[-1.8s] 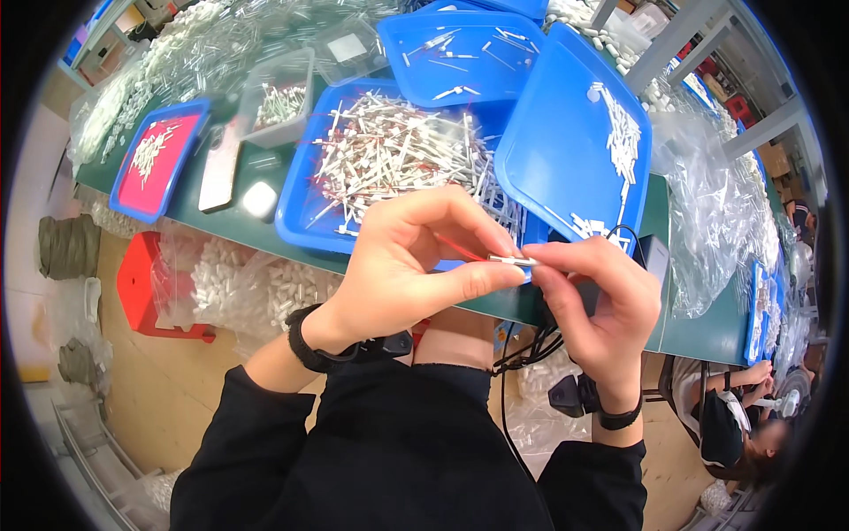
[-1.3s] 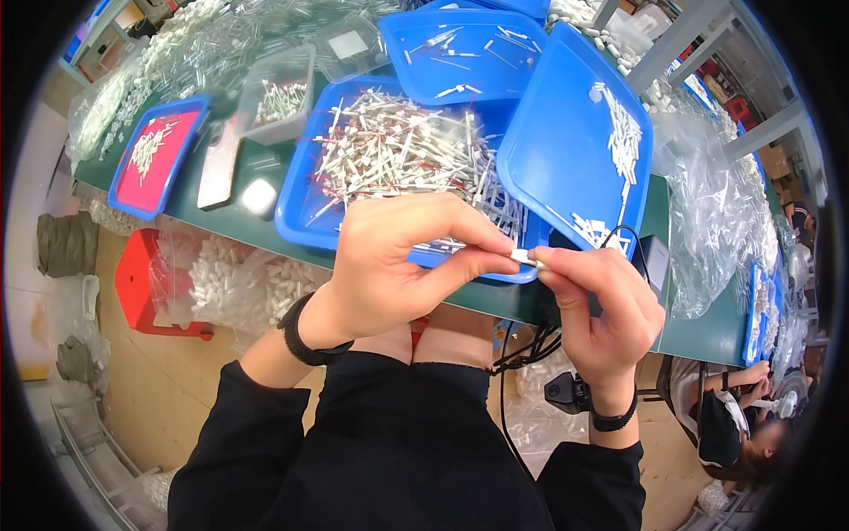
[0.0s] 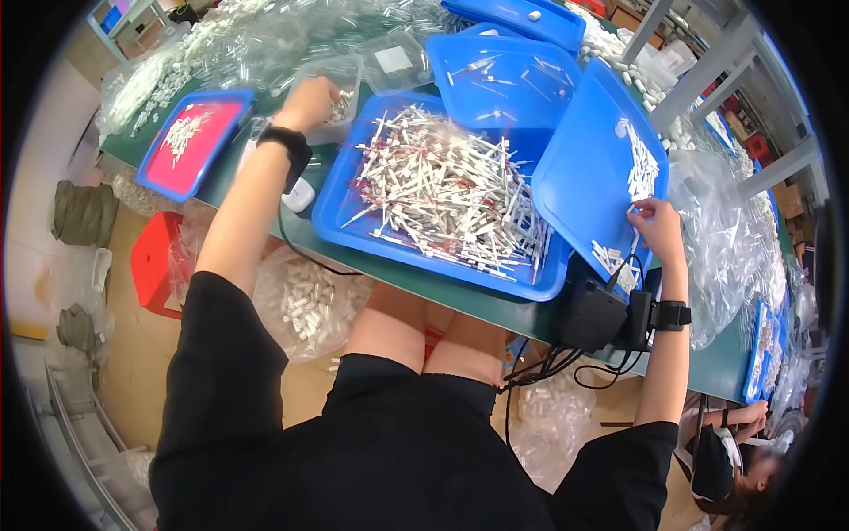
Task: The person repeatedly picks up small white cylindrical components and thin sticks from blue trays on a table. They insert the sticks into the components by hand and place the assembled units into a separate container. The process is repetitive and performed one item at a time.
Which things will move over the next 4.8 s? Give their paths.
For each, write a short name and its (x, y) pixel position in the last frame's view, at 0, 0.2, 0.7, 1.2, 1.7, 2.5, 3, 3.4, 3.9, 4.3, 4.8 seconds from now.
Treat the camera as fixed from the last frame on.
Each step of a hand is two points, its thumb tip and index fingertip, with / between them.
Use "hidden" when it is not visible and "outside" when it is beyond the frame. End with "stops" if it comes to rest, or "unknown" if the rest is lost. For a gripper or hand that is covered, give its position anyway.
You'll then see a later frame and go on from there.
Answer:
thin white stick: hidden hidden hidden hidden (571, 243) (547, 255) hidden hidden hidden hidden hidden
small white cylindrical component: hidden hidden hidden (658, 219) (590, 247) (564, 262) hidden hidden hidden hidden hidden
thin white stick: hidden hidden hidden hidden hidden hidden hidden hidden hidden (538, 152) (581, 240)
small white cylindrical component: hidden hidden hidden hidden hidden hidden hidden hidden hidden (645, 226) (598, 249)
left hand: (323, 106)/(334, 97) (325, 107)/(336, 96) (328, 80)/(329, 68) (493, 180)/(541, 172) (521, 242)/(564, 228) (513, 247)/(538, 240) (429, 166)/(429, 139) (329, 101)/(337, 98) (335, 65)/(336, 60) (478, 149)/(520, 141) (528, 232)/(571, 224)
right hand: (630, 216)/(638, 209) (628, 212)/(635, 214) (634, 203)/(637, 203) (669, 233)/(660, 212) (593, 258)/(591, 238) (570, 268)/(578, 255) (622, 213)/(632, 188) (627, 259)/(632, 251) (650, 219)/(652, 213) (655, 236)/(653, 222) (604, 256)/(603, 240)

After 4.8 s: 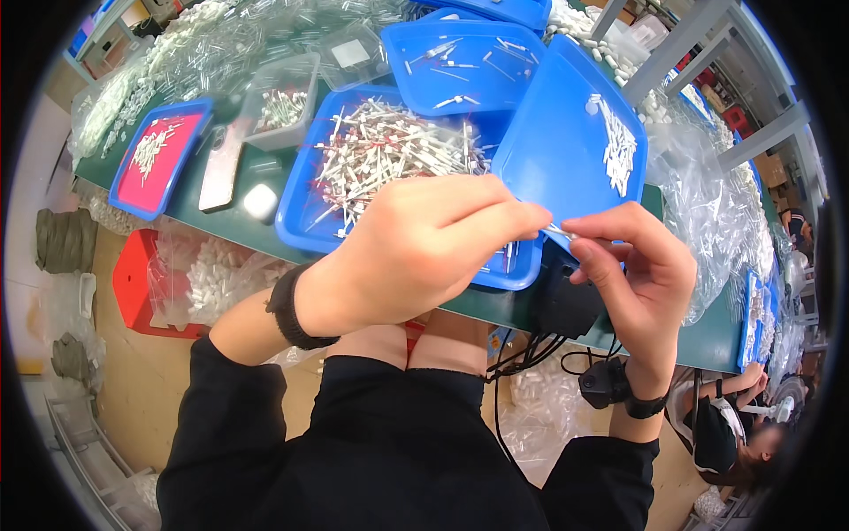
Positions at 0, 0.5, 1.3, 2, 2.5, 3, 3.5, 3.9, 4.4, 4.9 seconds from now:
thin white stick: (548, 227) (519, 231) hidden hidden hidden hidden hidden hidden hidden hidden
small white cylindrical component: (569, 235) (535, 232) hidden hidden hidden hidden hidden hidden hidden hidden
thin white stick: hidden hidden hidden hidden (412, 141) (454, 203) (529, 233) (521, 232) (505, 256) hidden
small white cylindrical component: hidden hidden hidden hidden hidden hidden (557, 240) (570, 260) (525, 260) (514, 277)
left hand: (490, 223)/(536, 210) (487, 217)/(518, 213) (281, 103)/(287, 101) (255, 86)/(257, 84) (392, 189)/(434, 125) (439, 232)/(463, 187) (468, 184)/(511, 197) (468, 196)/(499, 205) (481, 256)/(496, 242) (474, 270)/(486, 263)
right hand: (576, 242)/(573, 225) (544, 237)/(552, 229) (616, 215)/(623, 200) (623, 212)/(631, 210) (611, 218)/(620, 218) (665, 203)/(660, 192) (561, 252)/(557, 235) (570, 269)/(565, 252) (531, 262)/(538, 252) (516, 280)/(522, 267)

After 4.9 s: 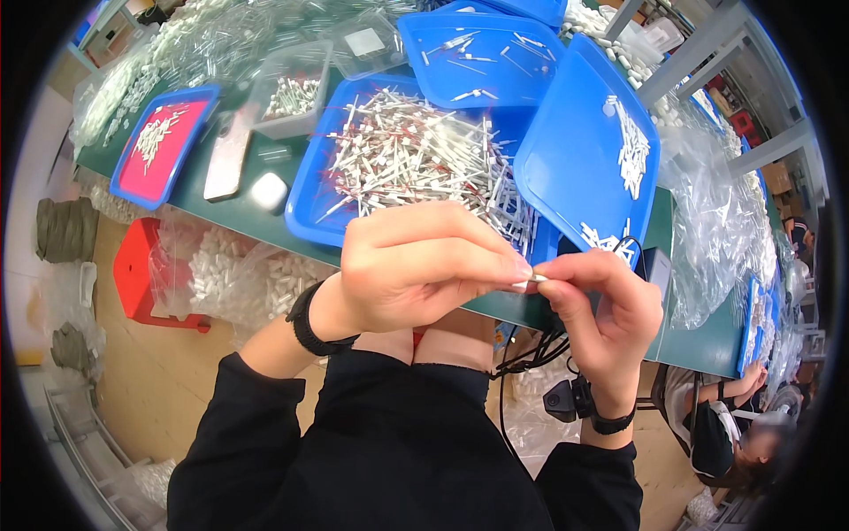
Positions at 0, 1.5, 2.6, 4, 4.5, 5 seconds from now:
thin white stick: hidden hidden hidden (472, 239) (522, 266) (510, 290)
small white cylindrical component: hidden hidden hidden (597, 319) (572, 293) (537, 291)
left hand: (500, 269)/(515, 263) (303, 99)/(308, 94) (289, 81)/(299, 75) (468, 259)/(441, 182) (514, 277)/(492, 239) (508, 301)/(509, 276)
right hand: (539, 280)/(547, 268) (617, 214)/(624, 205) (623, 176)/(632, 161) (599, 318)/(593, 304) (576, 306)/(561, 280) (543, 300)/(541, 284)

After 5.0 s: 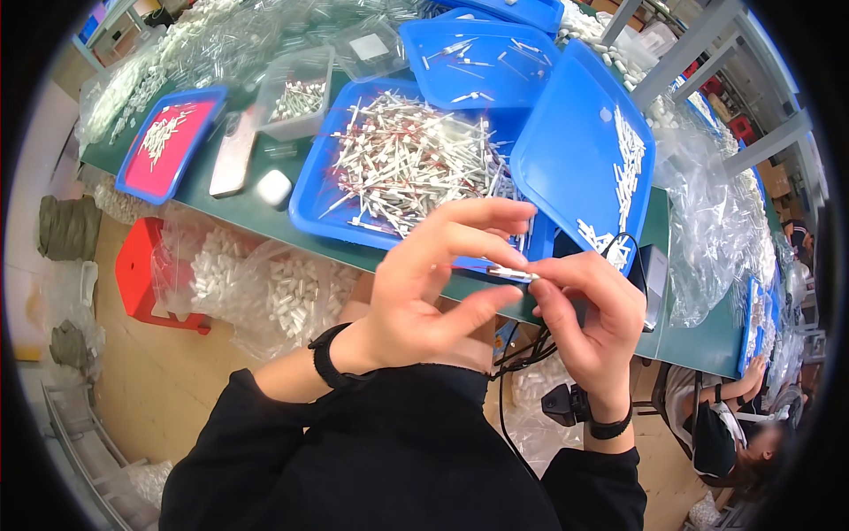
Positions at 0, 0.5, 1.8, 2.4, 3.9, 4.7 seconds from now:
left hand: (503, 285)/(502, 256) (465, 272)/(474, 257) (323, 84)/(308, 89) (297, 77)/(295, 76) (495, 234)/(526, 222) (310, 87)/(315, 77)
right hand: (537, 285)/(535, 269) (517, 280)/(520, 266) (631, 198)/(637, 190) (628, 191)/(631, 189) (552, 248)/(561, 234) (635, 194)/(643, 186)

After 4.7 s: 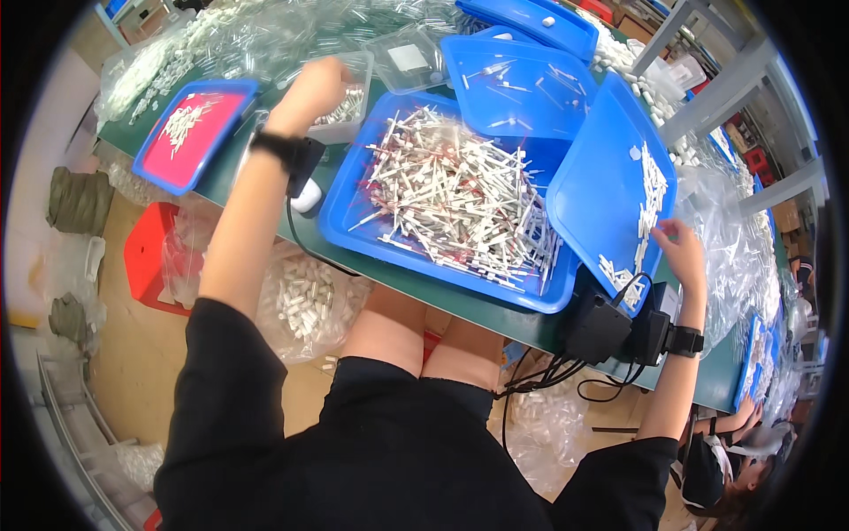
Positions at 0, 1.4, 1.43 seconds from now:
left hand: (346, 92)/(351, 82) (544, 264)/(581, 252) (544, 265)/(582, 252)
right hand: (654, 230)/(661, 223) (620, 280)/(615, 260) (618, 282)/(613, 262)

